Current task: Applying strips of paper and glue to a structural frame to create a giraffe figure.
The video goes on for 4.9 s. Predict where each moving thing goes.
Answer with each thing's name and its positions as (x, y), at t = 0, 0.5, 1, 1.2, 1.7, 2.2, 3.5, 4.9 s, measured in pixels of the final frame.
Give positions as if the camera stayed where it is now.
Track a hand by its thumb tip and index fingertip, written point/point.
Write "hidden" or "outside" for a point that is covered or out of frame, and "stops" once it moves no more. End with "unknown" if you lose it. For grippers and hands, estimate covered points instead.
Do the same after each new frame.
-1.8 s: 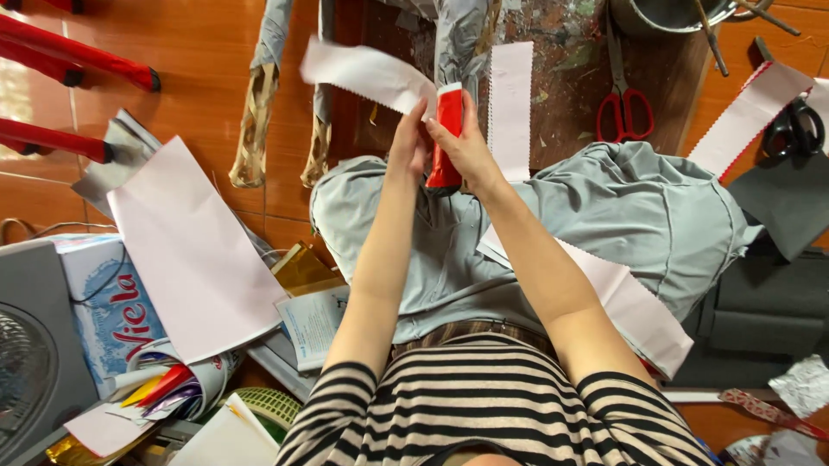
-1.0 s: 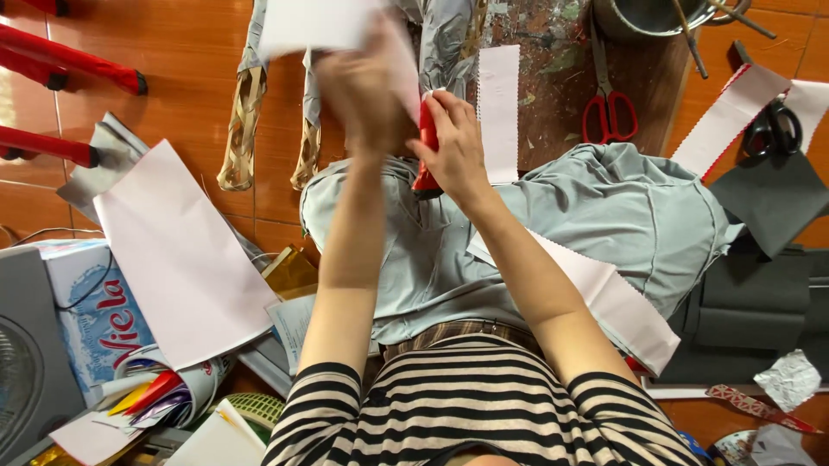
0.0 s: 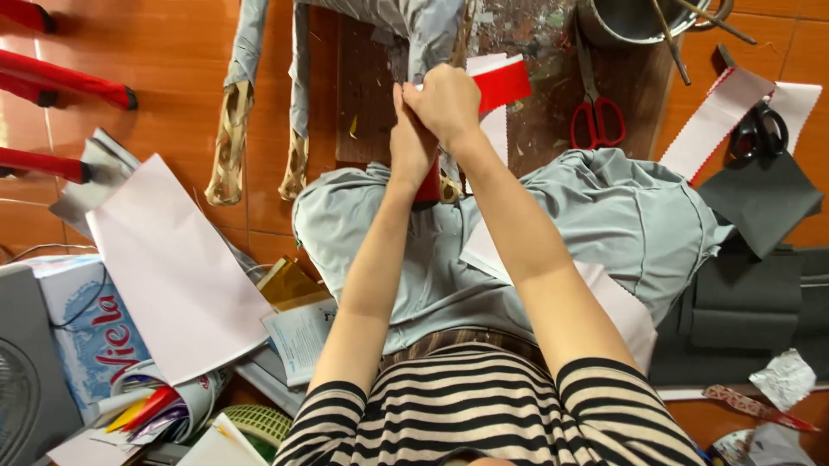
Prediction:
paper-covered bamboo giraffe frame: (421, 19) (400, 18) (378, 4) (379, 4) outside outside outside (336, 18)
red paper strip with white back: (499, 85) (436, 109) (448, 52) (463, 39) (450, 45) (444, 51) (432, 64) (450, 93)
black paper square: (762, 201) (762, 201) (762, 201) (762, 201) (762, 201) (762, 201) (762, 201) (818, 244)
left hand: (434, 109)/(394, 81) (439, 122)/(396, 74) (439, 116)/(430, 62) (436, 114)/(430, 57) (442, 122)/(395, 79) (448, 122)/(414, 81) (205, 182)/(183, 158) (425, 239)/(428, 233)
right hand: (402, 85)/(429, 98) (427, 64)/(422, 88) (450, 69)/(421, 63) (483, 67)/(461, 56) (470, 32)/(460, 40) (461, 16)/outside (405, 150)/(434, 100) (748, 255)/(756, 268)

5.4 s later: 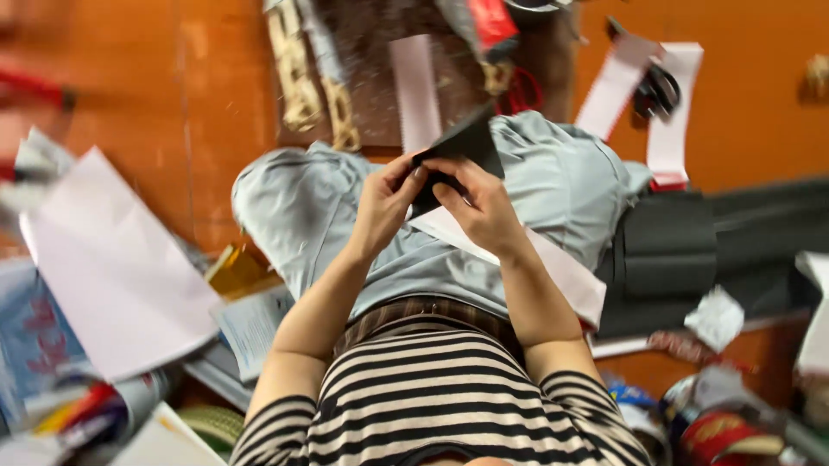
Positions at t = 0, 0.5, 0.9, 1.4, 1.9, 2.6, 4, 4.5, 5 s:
black paper square: (464, 153) (394, 128) (380, 149) (377, 168) (402, 161) (402, 166) (399, 157) (369, 173) (340, 162)
black paper sheet: hidden hidden hidden hidden (472, 157) (634, 178) (691, 198) stops
left hand: (421, 169)/(430, 148) (372, 168)/(376, 155) (378, 192)/(366, 171) (383, 195)/(365, 167) (375, 178)/(380, 168) (363, 184)/(369, 175) (384, 196)/(390, 183) (334, 191)/(349, 177) (316, 166)/(340, 153)
right hand: (436, 187)/(430, 170) (516, 420)/(478, 428) (370, 180)/(384, 175) (368, 172)/(374, 172) (493, 124)/(514, 108) (647, 130)/(664, 117) (388, 208)/(380, 201) (412, 158)/(411, 152) (415, 164)/(392, 124)

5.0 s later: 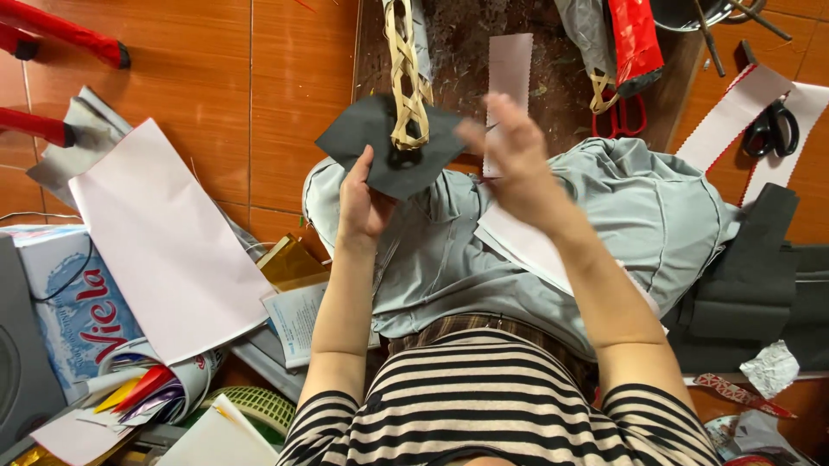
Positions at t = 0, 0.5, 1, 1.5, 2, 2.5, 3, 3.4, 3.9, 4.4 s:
paper-covered bamboo giraffe frame: (408, 65) (405, 42) (396, 23) outside outside outside outside (531, 31) (420, 89) outside
black paper square: (391, 149) (393, 131) (399, 135) (409, 178) (413, 167) (405, 159) (397, 168) (407, 164) (417, 143) (430, 137)
long red paper strip with white back: (538, 252) (538, 252) (538, 252) (538, 252) (538, 252) (538, 252) (538, 252) (538, 252) (538, 252) (557, 251)
left hand: (365, 149)/(391, 138) (406, 151)/(396, 130) (394, 111)/(370, 100) (420, 127)/(376, 86) (414, 123)/(372, 85) (408, 117)/(382, 93) (387, 104)/(407, 89) (396, 103)/(414, 86) (432, 121)/(421, 101) (431, 112)/(435, 117)
right hand: (477, 168)/(465, 126) (427, 113)/(433, 112) (416, 106)/(429, 98) (426, 126)/(421, 120) (484, 153)/(481, 131) (413, 125)/(399, 111) (401, 85)/(410, 44) (375, 64)/(396, 11) (502, 159)/(512, 155) (540, 241)/(549, 242)

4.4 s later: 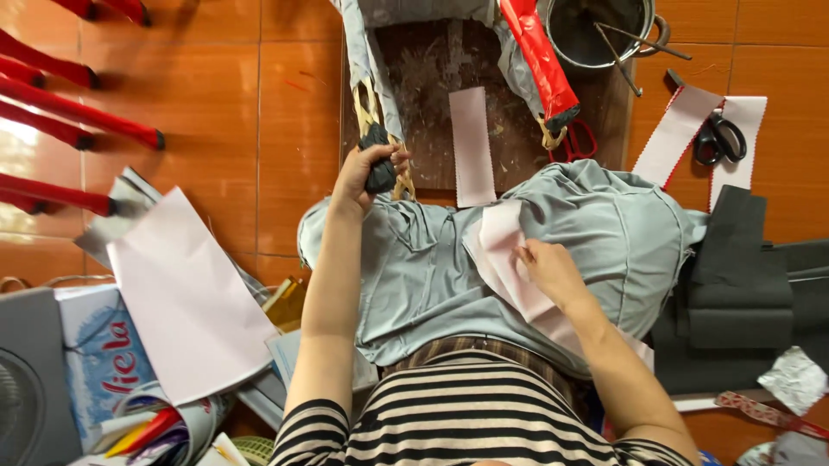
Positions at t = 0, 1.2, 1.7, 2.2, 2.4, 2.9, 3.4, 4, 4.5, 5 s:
paper-covered bamboo giraffe frame: (421, 13) outside outside (347, 43) (347, 43) (347, 43) (347, 43) (347, 43) (313, 120) (330, 115)
black paper square: (378, 162) (394, 161) (392, 169) (389, 194) (388, 205) stops
long red paper strip with white back: (516, 252) (720, 151) (779, 101) (474, 188) (440, 201) (427, 177) (409, 166) (425, 176) (436, 178) (444, 171)
left hand: (389, 147)/(393, 151) (389, 151)/(394, 132) (389, 145)/(395, 136) (337, 169)/(364, 163) (374, 174)/(378, 175) (378, 176)/(383, 179) (373, 177)/(369, 171) (383, 180)/(380, 157) (409, 167)/(394, 157) (407, 173)/(398, 154)
right hand: (515, 254)/(525, 255) (537, 33)/outside (565, 40)/(558, 3) (394, 186)/(372, 169) (398, 202)/(382, 176) (433, 164)/(427, 168) (417, 156)/(414, 157) (418, 158)/(414, 159) (428, 165)/(433, 181) (389, 149)/(389, 166)

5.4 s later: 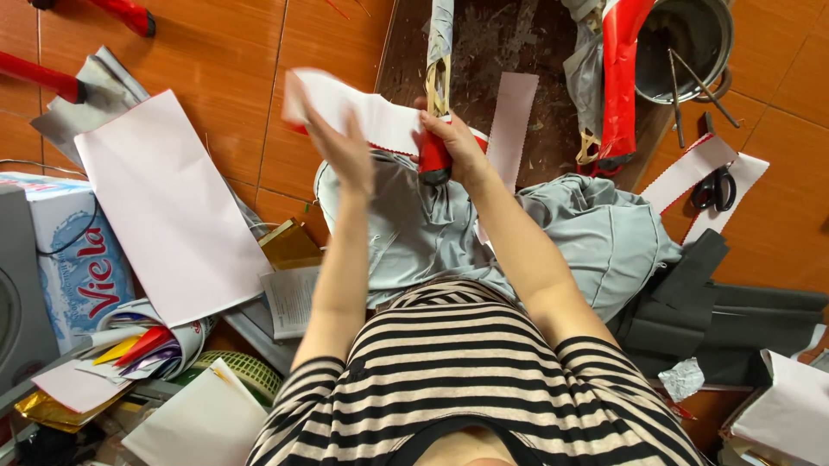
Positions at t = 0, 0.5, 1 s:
paper-covered bamboo giraffe frame: (440, 52) (425, 48) (535, 12)
long red paper strip with white back: (376, 119) (494, 36) (475, 113)
left hand: (358, 100)/(303, 76) (481, 101)/(482, 59) (435, 129)/(418, 112)
right hand: (422, 115)/(419, 100) (456, 110)/(447, 114) (448, 126)/(440, 147)

